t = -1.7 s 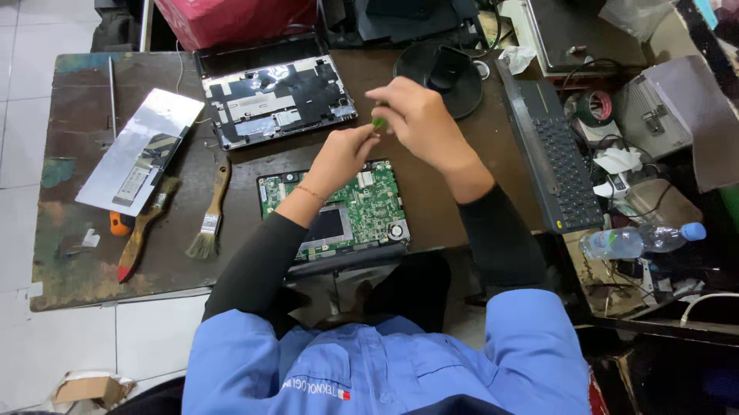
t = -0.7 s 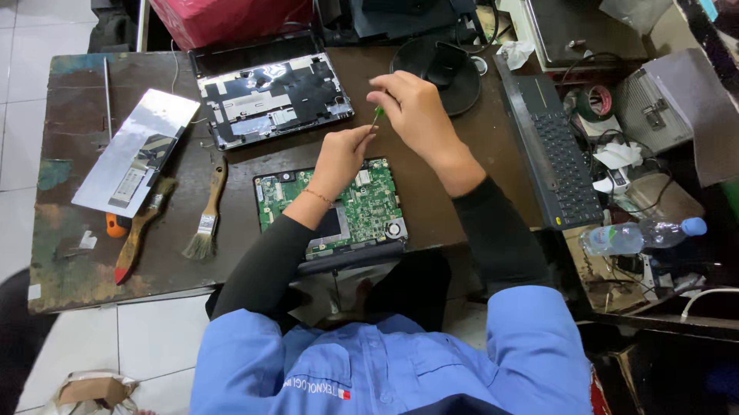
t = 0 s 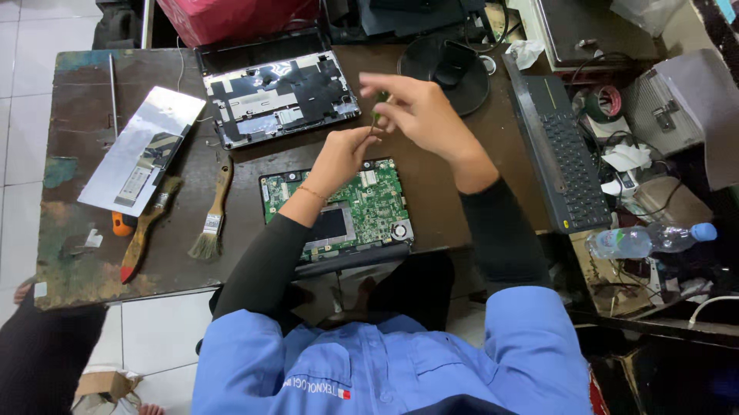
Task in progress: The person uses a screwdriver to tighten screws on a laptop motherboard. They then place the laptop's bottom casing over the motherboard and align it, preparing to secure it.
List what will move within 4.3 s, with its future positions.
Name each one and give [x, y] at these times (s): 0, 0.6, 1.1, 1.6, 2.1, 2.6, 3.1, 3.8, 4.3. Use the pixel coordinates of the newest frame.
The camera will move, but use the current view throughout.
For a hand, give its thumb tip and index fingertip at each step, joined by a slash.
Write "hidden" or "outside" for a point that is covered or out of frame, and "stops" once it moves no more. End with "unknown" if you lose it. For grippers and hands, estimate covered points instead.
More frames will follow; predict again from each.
green-handled screwdriver: [378, 114] [382, 115] [381, 111] [384, 109] [417, 126] [415, 126] [415, 126] [399, 125] [403, 118]
left hand: [374, 139]/[384, 133] [375, 140]/[381, 135] [373, 138]/[379, 132] [375, 146]/[377, 139] [354, 175]/[365, 168] [347, 183]/[365, 170] [346, 184]/[365, 170] [348, 182]/[366, 169] [386, 151]/[388, 147]
right hand: [379, 108]/[360, 77] [384, 105]/[368, 87] [374, 102]/[362, 64] [366, 99]/[391, 105] [407, 127]/[417, 115] [407, 126]/[414, 119] [406, 125]/[413, 119] [392, 124]/[403, 123] [393, 117]/[418, 88]

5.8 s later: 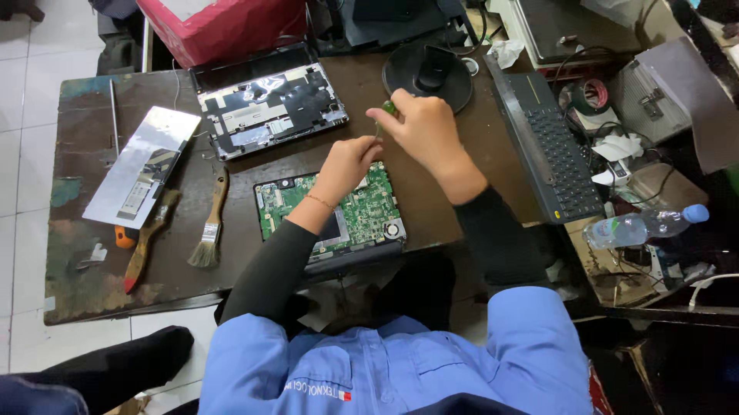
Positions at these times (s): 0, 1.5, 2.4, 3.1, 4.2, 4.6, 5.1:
green-handled screwdriver: [385, 116] [389, 129] [388, 128] [399, 120] stops
right hand: [372, 116]/[399, 114] [385, 118]/[386, 114] [385, 127]/[382, 117] [385, 113]/[407, 115] [397, 124]/[383, 107] [379, 123]/[381, 101] [380, 125]/[384, 93]

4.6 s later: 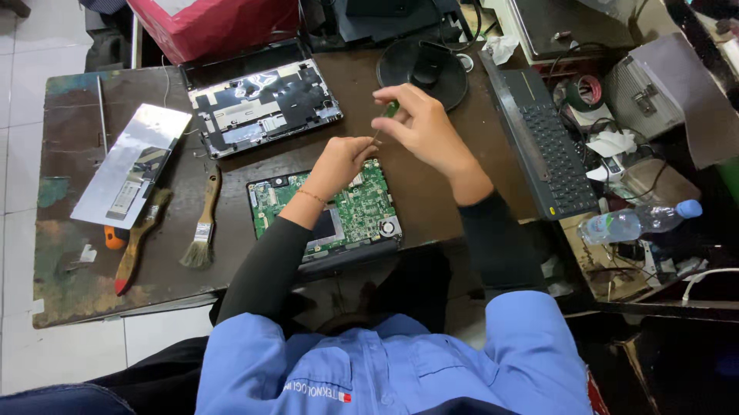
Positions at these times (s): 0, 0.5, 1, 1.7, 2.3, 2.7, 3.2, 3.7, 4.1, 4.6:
green-handled screwdriver: [387, 118] [387, 117] [382, 122] [394, 127] [346, 98] [353, 92] [396, 88] [409, 141] [413, 151] [414, 144]
black and silver laptop casing with touchpad: [264, 108] [264, 108] [264, 108] [264, 108] [266, 113] [263, 96] [275, 65] [310, 143] [314, 153] [308, 153]
left hand: [377, 148]/[379, 147] [374, 150]/[374, 148] [372, 155]/[371, 157] [273, 150]/[279, 145] [214, 154]/[207, 150] [214, 137]/[207, 134] [209, 118]/[201, 108] [247, 168]/[243, 160] [256, 186]/[252, 178] [252, 190]/[247, 179]
right hand: [372, 120]/[374, 98] [374, 122]/[377, 90] [370, 131]/[368, 117] [376, 124]/[384, 123] [339, 106]/[347, 103] [339, 99]/[343, 92] [374, 73]/[379, 65] [391, 152]/[395, 145] [399, 159]/[400, 152] [396, 147]/[395, 142]

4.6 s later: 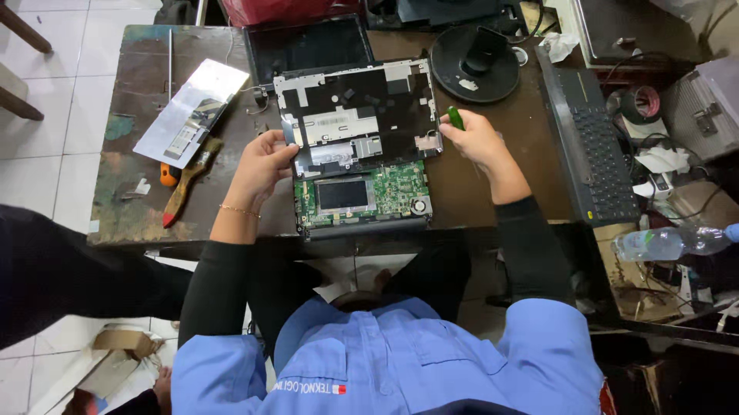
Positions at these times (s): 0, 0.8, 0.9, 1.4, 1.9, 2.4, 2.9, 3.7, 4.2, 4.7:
green-handled screwdriver: [461, 127] [459, 138] [462, 140] [460, 152] [436, 169] [434, 177] [440, 187] [447, 200] stops
black and silver laptop casing with touchpad: [358, 119] [361, 129] [361, 130] [362, 157] [350, 179] stops
left hand: [301, 146]/[298, 136] [287, 162]/[286, 152] [290, 161]/[288, 155] [282, 162]/[285, 141] [284, 171]/[283, 148] [288, 179]/[283, 152] [286, 181]/[276, 157] stops
right hand: [442, 128]/[441, 123] [436, 143]/[440, 138] [437, 142]/[438, 140] [442, 152]/[435, 139] [432, 171]/[423, 159] [429, 176]/[421, 167] [426, 190]/[428, 193] [425, 191]/[425, 189] [425, 187]/[427, 193] [420, 175]/[430, 187]

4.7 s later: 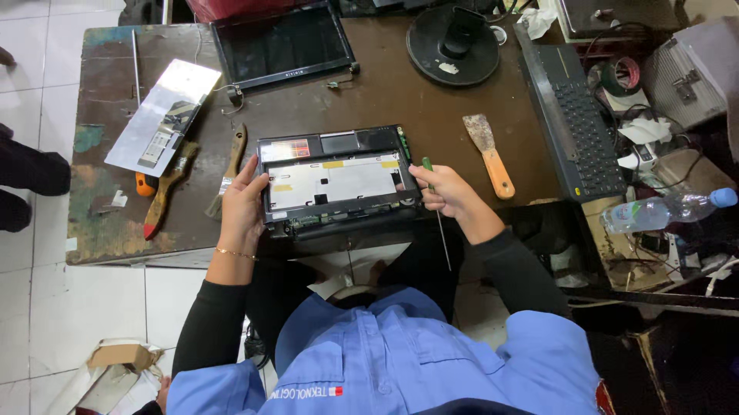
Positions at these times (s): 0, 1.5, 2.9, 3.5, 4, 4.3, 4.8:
green-handled screwdriver: [434, 194] [440, 187] [441, 187] [440, 186] [438, 184] [431, 177] [428, 179]
left hand: [267, 176]/[254, 156] [278, 178]/[264, 157] [282, 186]/[272, 163] stops
right hand: [404, 166]/[415, 177] [417, 170]/[420, 164] [418, 175]/[420, 165] [419, 174]/[422, 162] [417, 173]/[419, 159] [415, 179]/[417, 165] [415, 179]/[417, 154]

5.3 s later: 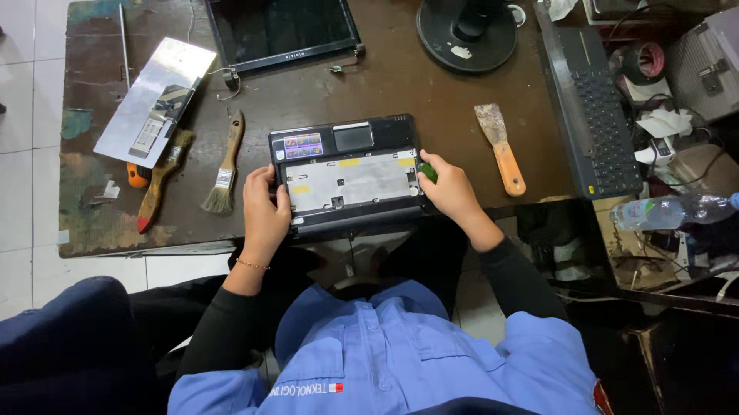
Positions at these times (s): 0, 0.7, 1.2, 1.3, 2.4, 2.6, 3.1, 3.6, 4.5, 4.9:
green-handled screwdriver: [431, 174] [428, 177] [427, 191] [426, 191] [427, 237] [427, 234] [437, 152] [395, 119] [446, 154] [451, 181]
laptop base with green motherboard: [358, 222] [358, 222] [358, 222] [358, 222] [353, 182] [350, 180] [367, 162] stops
black and silver laptop casing with touchpad: [346, 173] [346, 171] [345, 170] [345, 170] [350, 173] [347, 172] [360, 162] stops
left hand: [281, 188]/[274, 173] [280, 185]/[271, 163] [314, 219]/[290, 158] [314, 218]/[289, 161] [288, 144]/[286, 131] [282, 145]/[279, 138] [304, 206]/[306, 206] [341, 213]/[337, 221] [282, 189]/[286, 178] [327, 229]/[315, 169]
right hand: [420, 176]/[421, 154] [417, 177]/[423, 153] [407, 197]/[425, 159] [406, 198]/[425, 159] [405, 214]/[392, 222] [407, 208]/[398, 215] [408, 138]/[417, 141] [393, 125]/[394, 113] [430, 154]/[439, 156] [426, 183]/[444, 157]

